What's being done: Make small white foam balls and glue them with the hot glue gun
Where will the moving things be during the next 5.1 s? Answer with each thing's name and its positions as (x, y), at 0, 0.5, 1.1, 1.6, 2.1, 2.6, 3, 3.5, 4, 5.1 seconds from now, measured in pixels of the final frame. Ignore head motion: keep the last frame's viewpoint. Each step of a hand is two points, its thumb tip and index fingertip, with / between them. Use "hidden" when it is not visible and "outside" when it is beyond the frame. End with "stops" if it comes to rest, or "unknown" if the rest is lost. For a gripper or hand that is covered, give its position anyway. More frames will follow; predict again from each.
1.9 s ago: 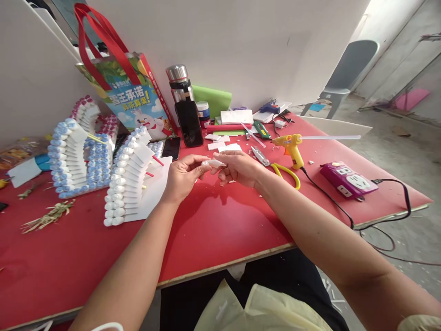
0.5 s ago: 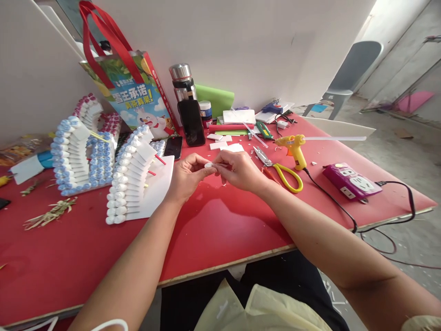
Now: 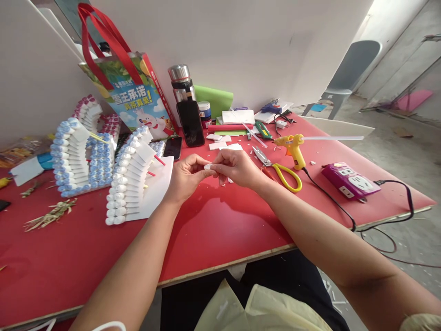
small white wrapped foam ball: (208, 166) (213, 166) (213, 166) (212, 163) (202, 160) (216, 165) (215, 165) (213, 163) (212, 165) (212, 172)
left hand: (218, 171)/(210, 168) (218, 169)/(221, 164) (216, 169)/(221, 164) (215, 166)/(214, 164) (203, 163)/(206, 162) (213, 166)/(218, 163) (213, 167)/(218, 165) (212, 165)/(216, 164) (214, 167)/(214, 169) (211, 170)/(212, 171)
right hand: (209, 166)/(217, 171) (212, 166)/(219, 168) (214, 168)/(219, 170) (213, 167)/(218, 168) (218, 145)/(221, 162) (216, 154)/(215, 164) (212, 163)/(221, 165) (212, 163)/(220, 163) (216, 164)/(217, 167) (218, 172)/(213, 168)

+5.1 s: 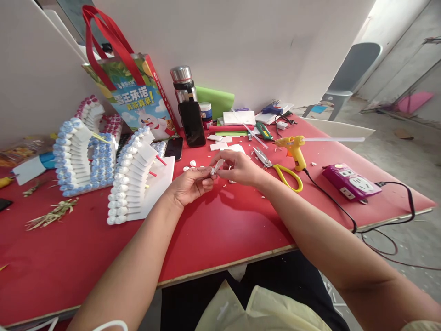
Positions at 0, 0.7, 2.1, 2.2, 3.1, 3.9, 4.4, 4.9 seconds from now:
small white wrapped foam ball: (214, 172) (215, 174) (214, 173) (214, 173) (212, 162) (210, 162) stops
left hand: (213, 170)/(214, 171) (217, 173)/(216, 177) (215, 173)/(214, 176) (214, 172)/(215, 174) (214, 162)/(215, 161) (213, 163)/(211, 163) (214, 164)/(208, 164) (215, 166)/(213, 163)
right hand: (219, 173)/(214, 168) (224, 173)/(219, 174) (226, 173)/(219, 174) (228, 173)/(220, 175) (219, 164)/(220, 166) (216, 164)/(216, 169) (217, 165)/(212, 169) (215, 164)/(213, 172)

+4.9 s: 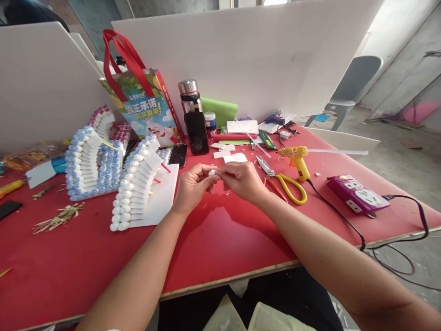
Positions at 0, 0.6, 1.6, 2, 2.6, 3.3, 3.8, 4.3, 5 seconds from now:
yellow hot glue gun: (297, 157) (297, 157) (297, 157) (297, 157) (294, 153) (256, 150) (248, 169) stops
right hand: (218, 173)/(217, 181) (221, 172)/(223, 180) (230, 156)/(237, 169) (294, 171)/(303, 181) (285, 160)/(294, 167) (247, 157)/(245, 170) (242, 175)/(248, 189) (239, 178)/(246, 195) (238, 178)/(247, 197)

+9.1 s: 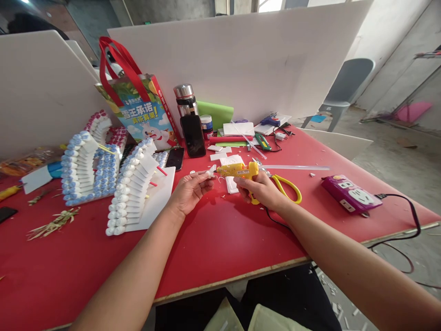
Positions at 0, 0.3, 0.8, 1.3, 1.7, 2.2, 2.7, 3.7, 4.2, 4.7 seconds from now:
yellow hot glue gun: (243, 172) (244, 171) (244, 171) (245, 171) (258, 163) (295, 158) (295, 160) stops
left hand: (209, 176)/(211, 174) (210, 176)/(212, 175) (207, 175)/(209, 173) (209, 176)/(210, 175) (208, 175)/(210, 175) (211, 176)/(213, 173) (211, 176)/(212, 174) (217, 180)/(217, 178) stops
right hand: (236, 179)/(249, 198) (237, 178)/(251, 198) (236, 179)/(249, 198) (237, 177)/(249, 196) (250, 167)/(255, 182) (286, 159)/(294, 169) (293, 176)/(300, 171) (223, 175)/(218, 175) (222, 177)/(216, 176) (220, 178)/(214, 176)

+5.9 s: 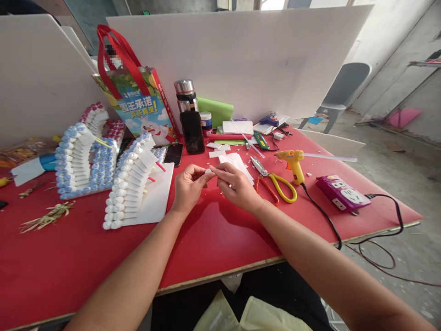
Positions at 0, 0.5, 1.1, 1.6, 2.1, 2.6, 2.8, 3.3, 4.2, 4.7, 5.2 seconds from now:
small white wrapped foam ball: (208, 171) (203, 168) (214, 171) (217, 170) (218, 170) (221, 170) (222, 171) (222, 170) (226, 167) (223, 168) (220, 175)
left hand: (214, 173)/(207, 175) (208, 170)/(202, 168) (217, 177)/(215, 173) (217, 173)/(217, 168) (216, 175)/(219, 171) (218, 175)/(222, 168) (217, 175)/(221, 169) (215, 173)/(215, 171) (218, 173)/(215, 177) (212, 171)/(213, 170) (221, 176)/(221, 171)
right hand: (221, 180)/(206, 169) (219, 187)/(208, 186) (220, 168)/(223, 174) (218, 172)/(220, 172) (218, 174)/(220, 176) (223, 176)/(221, 176) (221, 177)/(221, 173) (218, 170)/(220, 173) (223, 167)/(220, 162) (220, 169)/(225, 170) (221, 169)/(222, 173)

